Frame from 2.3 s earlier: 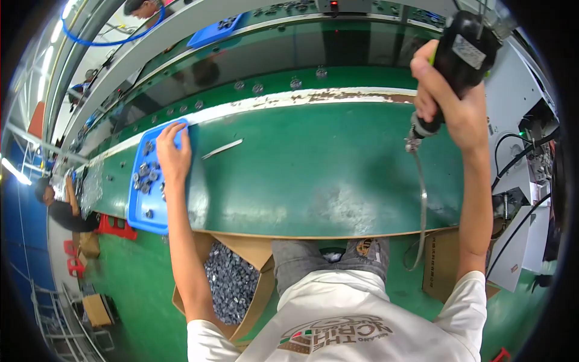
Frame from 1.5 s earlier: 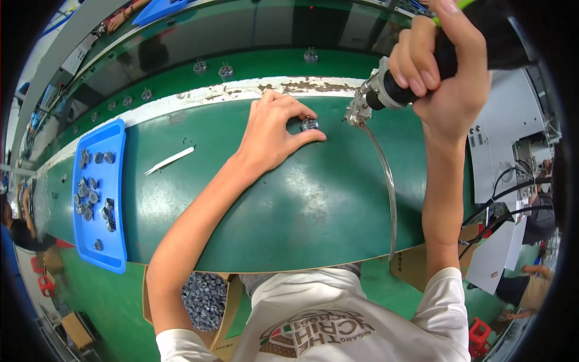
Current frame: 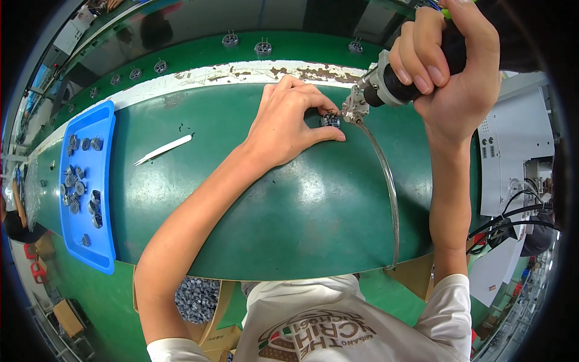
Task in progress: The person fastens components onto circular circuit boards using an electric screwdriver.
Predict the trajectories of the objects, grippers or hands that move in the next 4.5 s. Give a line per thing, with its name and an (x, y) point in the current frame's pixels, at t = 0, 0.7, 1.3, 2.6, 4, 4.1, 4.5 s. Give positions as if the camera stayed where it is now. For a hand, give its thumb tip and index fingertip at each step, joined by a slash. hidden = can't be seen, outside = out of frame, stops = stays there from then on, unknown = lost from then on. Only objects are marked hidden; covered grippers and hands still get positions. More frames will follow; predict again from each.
black electric screwdriver: (434, 59) (491, 85) (419, 46) outside (496, 14) hidden (502, 36)
small round circuit board: (330, 120) (330, 112) (331, 114) (328, 115) (311, 160) stops
small round circuit board: (160, 66) (160, 66) (160, 66) (160, 66) (160, 66) (227, 45) (336, 104)
left hand: (339, 138)/(330, 112) (341, 133)/(343, 98) (332, 126)/(332, 88) (330, 128)/(323, 85) (239, 49)/(216, 37) (237, 50)/(218, 45) (315, 109)/(311, 94)

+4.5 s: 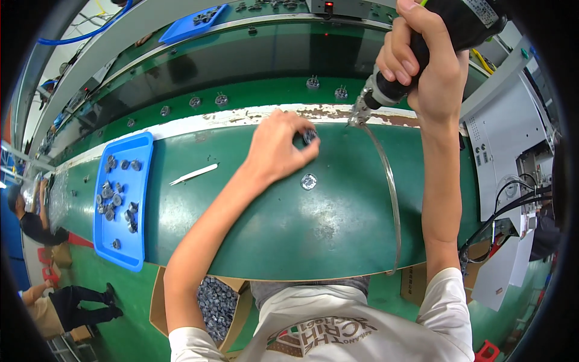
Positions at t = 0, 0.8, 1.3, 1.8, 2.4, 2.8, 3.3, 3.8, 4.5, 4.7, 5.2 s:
black electric screwdriver: (425, 47) (361, 77) (358, 75) (379, 66) (388, 91) (412, 70) (411, 70) (401, 68) (400, 68) (400, 65) (412, 44)
small round circuit board: (308, 137) (314, 149) (316, 149) stops
left hand: (312, 142)/(309, 130) (318, 160)/(320, 125) (319, 161)/(320, 127) (322, 157)/(321, 125) (330, 141)/(331, 136) (317, 142)/(317, 134) (317, 144)/(318, 135) (319, 142)/(319, 136) (319, 142)/(316, 135) (318, 139)/(317, 133) (301, 134)/(308, 121)
right hand: outside/(397, 2) (332, 17)/(342, 39) (328, 21)/(335, 38) outside/(360, 17) (427, 45)/(394, 10) (421, 15)/(388, 8) (416, 21)/(382, 19) (402, 17)/(368, 17) (405, 17)/(369, 17) (403, 13)/(371, 14) (400, 1)/(379, 1)

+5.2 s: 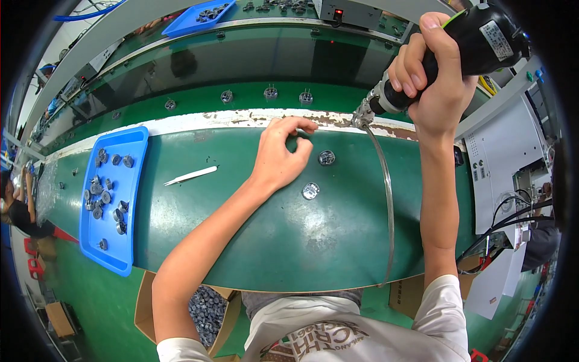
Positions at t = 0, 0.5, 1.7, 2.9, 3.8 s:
black electric screwdriver: (439, 63) (425, 67) (386, 77) (391, 82) hidden
left hand: (307, 141)/(314, 129) (324, 157)/(316, 150) (324, 163)/(321, 148) (318, 165)/(319, 149) (320, 166)/(320, 148)
right hand: (433, 22)/(411, 18) (412, 12)/(405, 31) (362, 26)/(359, 45) (375, 23)/(370, 39) unknown

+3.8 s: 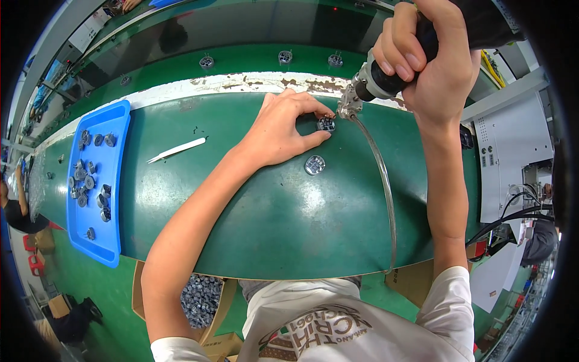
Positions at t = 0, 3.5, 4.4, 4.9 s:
black electric screwdriver: hidden hidden (416, 56) (462, 67)
left hand: (324, 137)/(324, 117) (324, 130)/(328, 111) (325, 134)/(327, 113) (308, 117)/(317, 116)

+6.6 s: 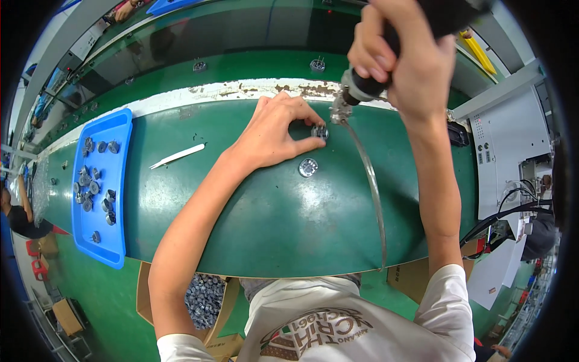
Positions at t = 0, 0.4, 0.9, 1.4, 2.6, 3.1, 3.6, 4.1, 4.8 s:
black electric screwdriver: (400, 45) (485, 48) (426, 46) (397, 53) (438, 69) (400, 54) (386, 53) (374, 52) (463, 53)
small round circuit board: (319, 132) (279, 207) stops
small round circuit board: (318, 65) (318, 65) (327, 119) (327, 121) (332, 115) (329, 121) (328, 120) (328, 120) (323, 155)
left hand: (321, 146)/(317, 125) (330, 76)/(321, 58) (330, 132)/(318, 114) (331, 134)/(317, 117) (328, 131)/(333, 96) (330, 133)/(321, 115) (331, 133)/(321, 116) (330, 132)/(318, 115) (288, 66)/(268, 53)

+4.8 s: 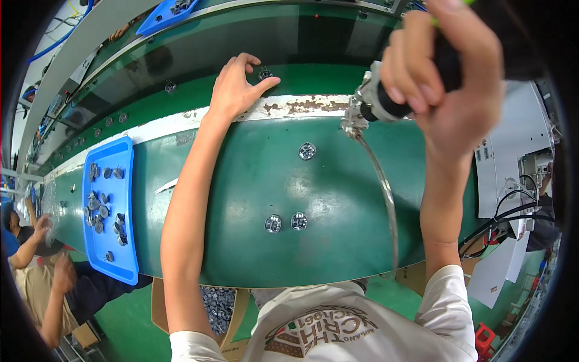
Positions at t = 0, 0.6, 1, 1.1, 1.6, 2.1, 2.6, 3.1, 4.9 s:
black electric screwdriver: (434, 71) (386, 66) (362, 75) (362, 74) (346, 64) (376, 83) (359, 78) (333, 80) (381, 72)
small round circuit board: (265, 74) (314, 133) (313, 134) (313, 134) (314, 134) (311, 139) (314, 137) (315, 137) (314, 161)
small round circuit board: (170, 87) (170, 87) (170, 87) (170, 87) (170, 87) (170, 87) (170, 87) (170, 87) (306, 141)
left hand: (273, 82)/(253, 70) (318, 145)/(305, 131) (319, 144)/(303, 131) (320, 144)/(303, 131) (319, 144)/(304, 132) (312, 149)/(317, 119) (314, 146)/(320, 113) (317, 146)/(318, 113) (319, 149)/(324, 114)
right hand: outside outside/(366, 13) outside/(343, 16) outside/(339, 15) outside/(318, 6) outside outside/(329, 12) outside/(313, 25) outside/(361, 10)

